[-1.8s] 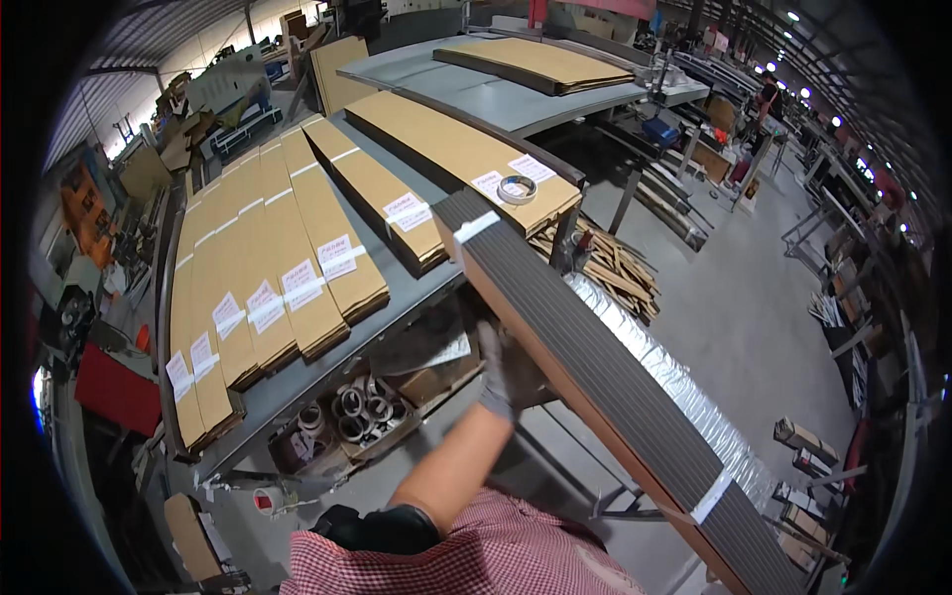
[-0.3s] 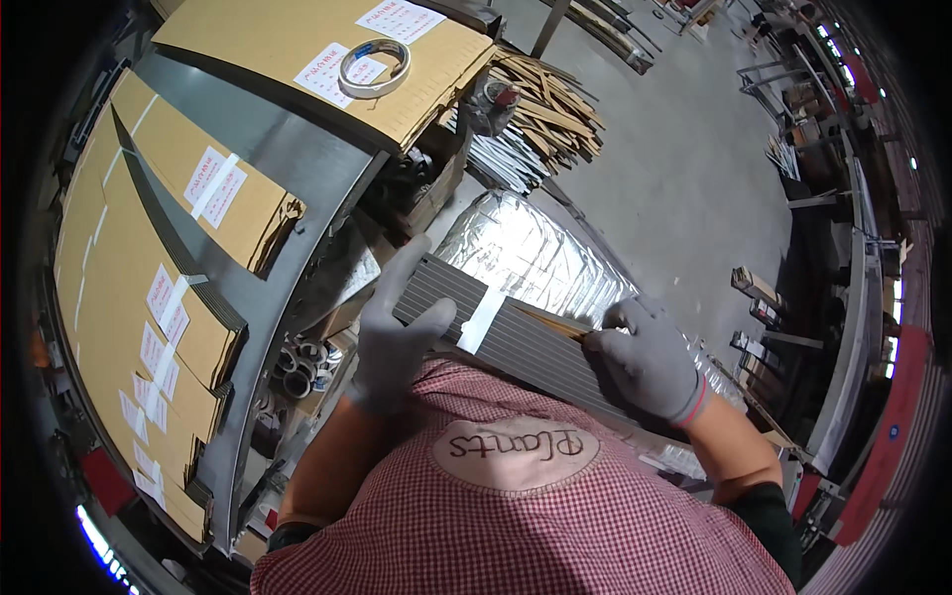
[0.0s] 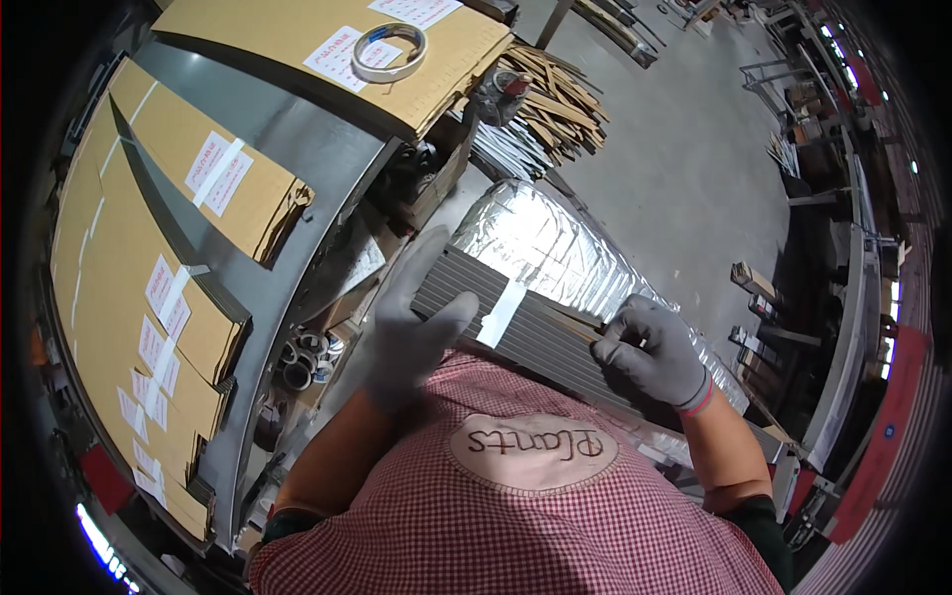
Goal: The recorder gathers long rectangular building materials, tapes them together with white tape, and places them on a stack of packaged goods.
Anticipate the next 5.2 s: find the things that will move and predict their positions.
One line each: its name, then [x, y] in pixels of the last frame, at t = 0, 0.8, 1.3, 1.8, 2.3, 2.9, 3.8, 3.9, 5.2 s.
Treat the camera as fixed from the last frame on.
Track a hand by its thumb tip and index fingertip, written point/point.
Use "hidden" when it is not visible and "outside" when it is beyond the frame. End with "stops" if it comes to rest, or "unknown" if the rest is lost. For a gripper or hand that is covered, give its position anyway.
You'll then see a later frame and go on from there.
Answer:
taped bundle of long tan strips: [595, 364] [599, 354] [527, 355] [540, 337] [408, 210] [374, 208] [188, 101] stops
bundle of long tan strips with label: [275, 33] [275, 33] [275, 33] [275, 33] [275, 33] [275, 33] [275, 33] [275, 33] [308, 62]
thin white tape roll: [388, 52] [388, 52] [388, 52] [388, 52] [388, 52] [388, 52] [350, 93] [341, 118] [404, 195]
left hand: [461, 302]/[440, 241] [461, 305]/[441, 228] [511, 423]/[425, 155] [337, 280]/[328, 129] [249, 150]/[226, 125] [285, 156]/[266, 134] [339, 88]/[336, 77] [324, 104]/[326, 91] [381, 166]/[385, 155]
right hand: [600, 355]/[612, 345] [576, 379]/[591, 307] [694, 317]/[637, 252] [618, 321]/[583, 278] [542, 309]/[524, 278] [533, 295]/[535, 245] [501, 48]/[496, 52] [497, 84]/[502, 81] [447, 195]/[452, 171]

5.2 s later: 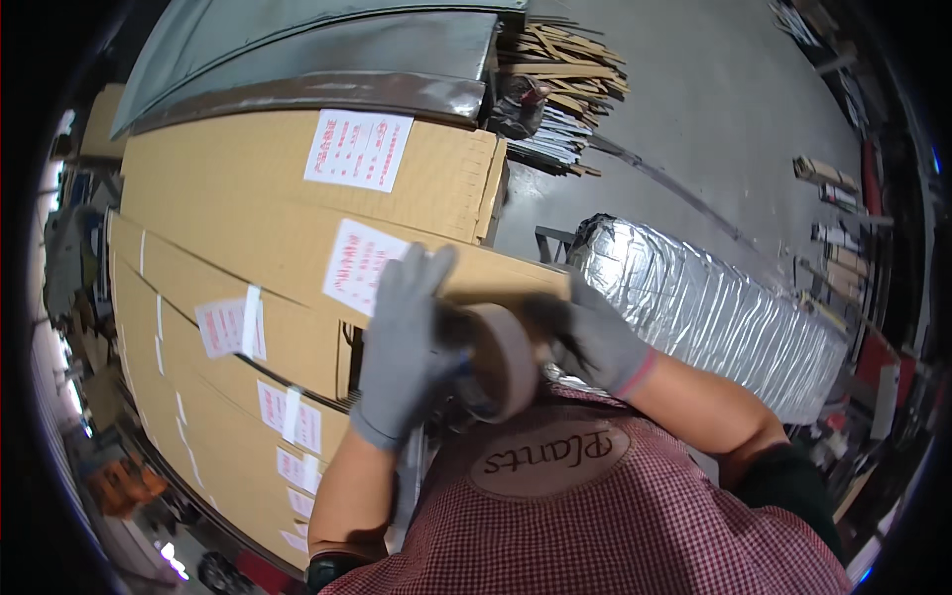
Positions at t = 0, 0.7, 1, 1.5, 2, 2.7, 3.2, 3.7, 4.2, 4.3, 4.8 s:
bundle of long tan strips with label: [290, 245] [362, 327] [362, 327] [362, 327] [362, 327] [362, 327] [489, 318] [666, 325] stops
thin white tape roll: [488, 361] [612, 315] [571, 342] [651, 248] [630, 248] [604, 249] [613, 183] [575, 181] [531, 337] [522, 366] [624, 243]
left hand: [444, 324]/[441, 312] [559, 387]/[546, 381] [567, 416]/[550, 422] [551, 468]/[545, 468] [538, 329]/[519, 308] [575, 322]/[546, 265] [679, 365]/[667, 343] [553, 341]/[548, 331] [543, 333]/[515, 315] [529, 396]/[507, 395] [602, 319]/[571, 274]
right hand: [528, 330]/[517, 286] [645, 391]/[651, 371] [590, 410]/[584, 397] [643, 331]/[645, 309] [537, 350]/[479, 303] [600, 281]/[603, 265] [622, 238]/[606, 229] [586, 225]/[576, 224] [559, 358]/[503, 305] [556, 356]/[516, 308] [650, 273]/[607, 250]

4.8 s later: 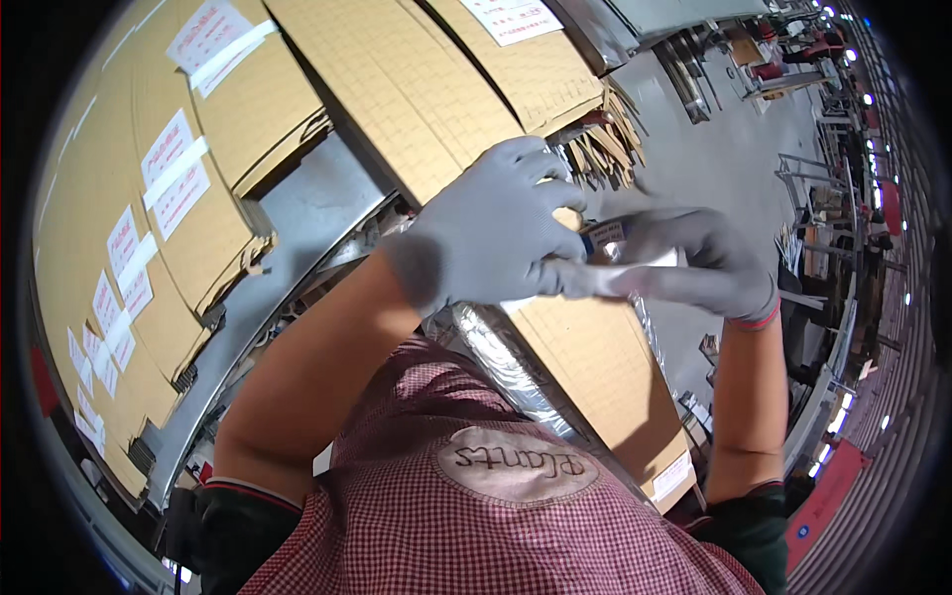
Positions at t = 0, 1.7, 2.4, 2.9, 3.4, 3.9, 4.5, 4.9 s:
white tape roll: hidden [305, 306] [471, 491] [584, 474] [625, 355] [482, 493] hidden hidden
left hand: [584, 298]/[572, 248] [293, 316]/[297, 309] [437, 513]/[439, 484] [560, 410]/[549, 449] [615, 314]/[590, 348] [459, 514]/[474, 485] [277, 328]/[276, 329] [272, 280]/[263, 266]
right hand: [676, 274]/[647, 238] [644, 417]/[702, 363] [516, 507]/[484, 479] [622, 499]/[602, 479] [644, 399]/[620, 383] [518, 501]/[499, 487] [424, 473]/[423, 459] [419, 469]/[419, 459]

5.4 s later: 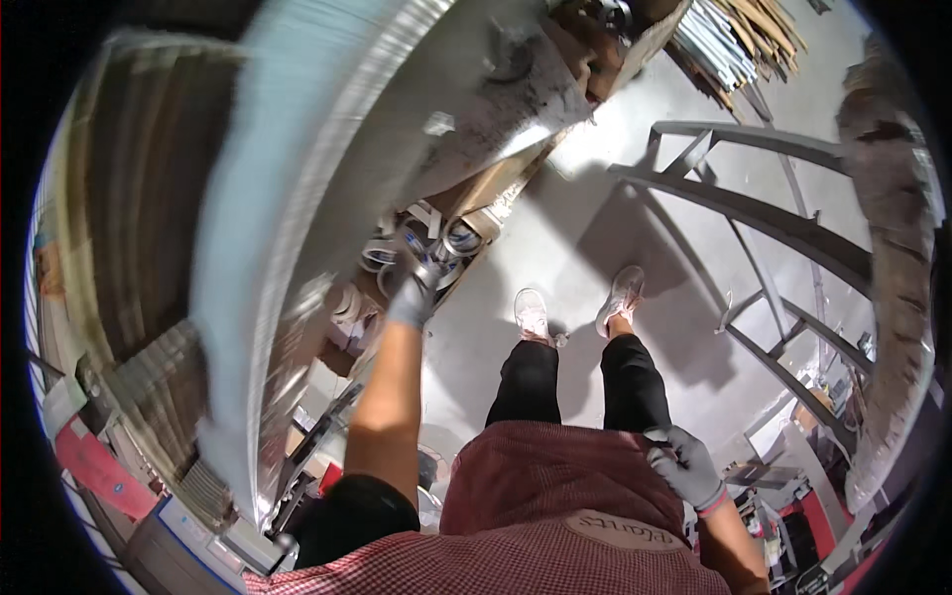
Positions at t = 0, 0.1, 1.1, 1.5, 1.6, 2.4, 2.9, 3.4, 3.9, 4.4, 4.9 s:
left hand: [407, 248]/[421, 242] [409, 272]/[429, 264] unknown

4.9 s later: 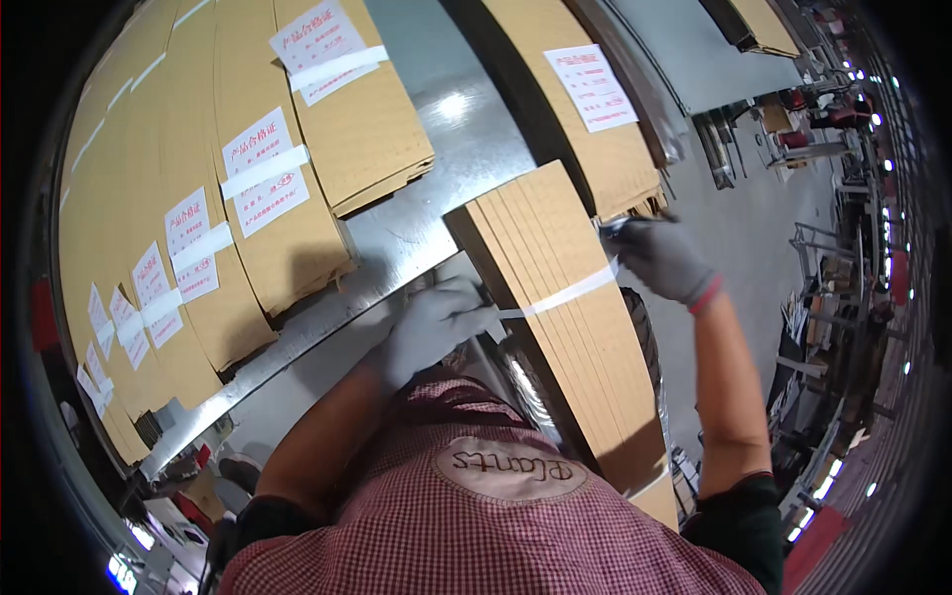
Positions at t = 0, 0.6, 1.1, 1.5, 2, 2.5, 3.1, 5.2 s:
bundle of long tan strips with label: [602, 379] [602, 379] [602, 379] [584, 406] [563, 420] [577, 491] [454, 590] outside
white tape roll: [625, 238] [459, 354] [640, 304] [662, 250] [603, 122] stops
left hand: [483, 318]/[479, 325] [444, 392]/[408, 359] [603, 331]/[603, 280] [570, 324]/[574, 301] [536, 385]/[526, 344] [480, 520]/[524, 498] outside/[460, 565] outside
right hand: [619, 259]/[611, 244] [529, 328]/[546, 261] [681, 305]/[678, 305] [625, 273]/[639, 267] [605, 518]/[568, 485] [660, 545]/[665, 520] outside/[491, 589] outside

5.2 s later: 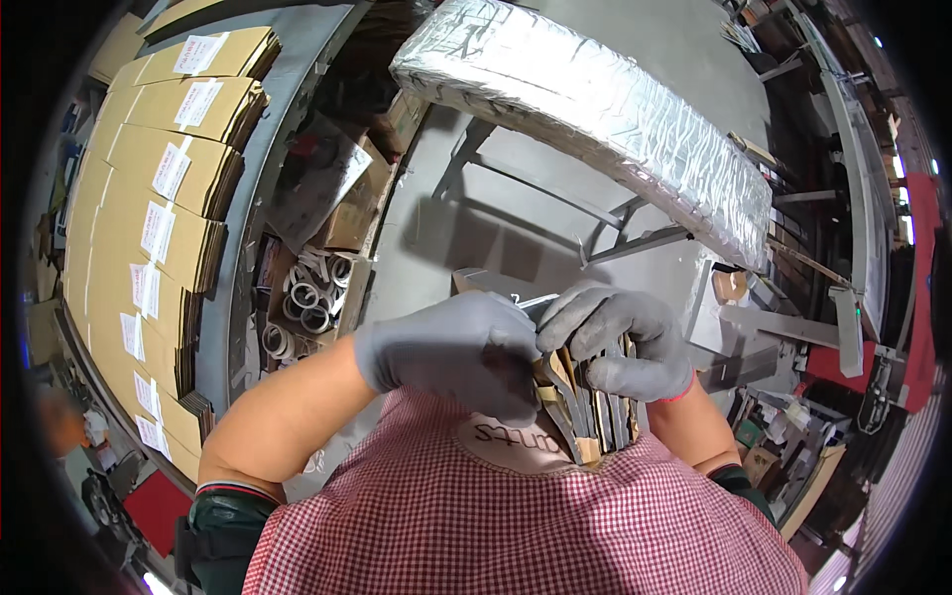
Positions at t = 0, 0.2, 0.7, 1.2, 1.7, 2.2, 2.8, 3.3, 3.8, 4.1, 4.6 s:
bundle of long tan strips with label: [580, 394] [583, 396] [591, 395] [602, 396] [608, 384] [598, 282] [493, 314] [497, 332] [478, 303] [484, 289] [479, 288]
left hand: [507, 411]/[536, 376] [516, 424]/[543, 382] [522, 446]/[544, 406] [538, 452]/[542, 414] [532, 455]/[493, 419] [512, 283]/[521, 275] [458, 384]/[426, 264] [444, 393]/[401, 254] [450, 376]/[429, 272] [457, 365]/[435, 255] [439, 368]/[413, 250]
right hand: [591, 373]/[581, 361] [594, 372]/[582, 361] [601, 373]/[593, 365] [600, 343]/[592, 331] [603, 334]/[597, 325] [619, 331]/[636, 200] [527, 376]/[539, 261] [520, 392]/[536, 260] [513, 372]/[524, 262] [516, 367]/[533, 244] [493, 330]/[489, 249]

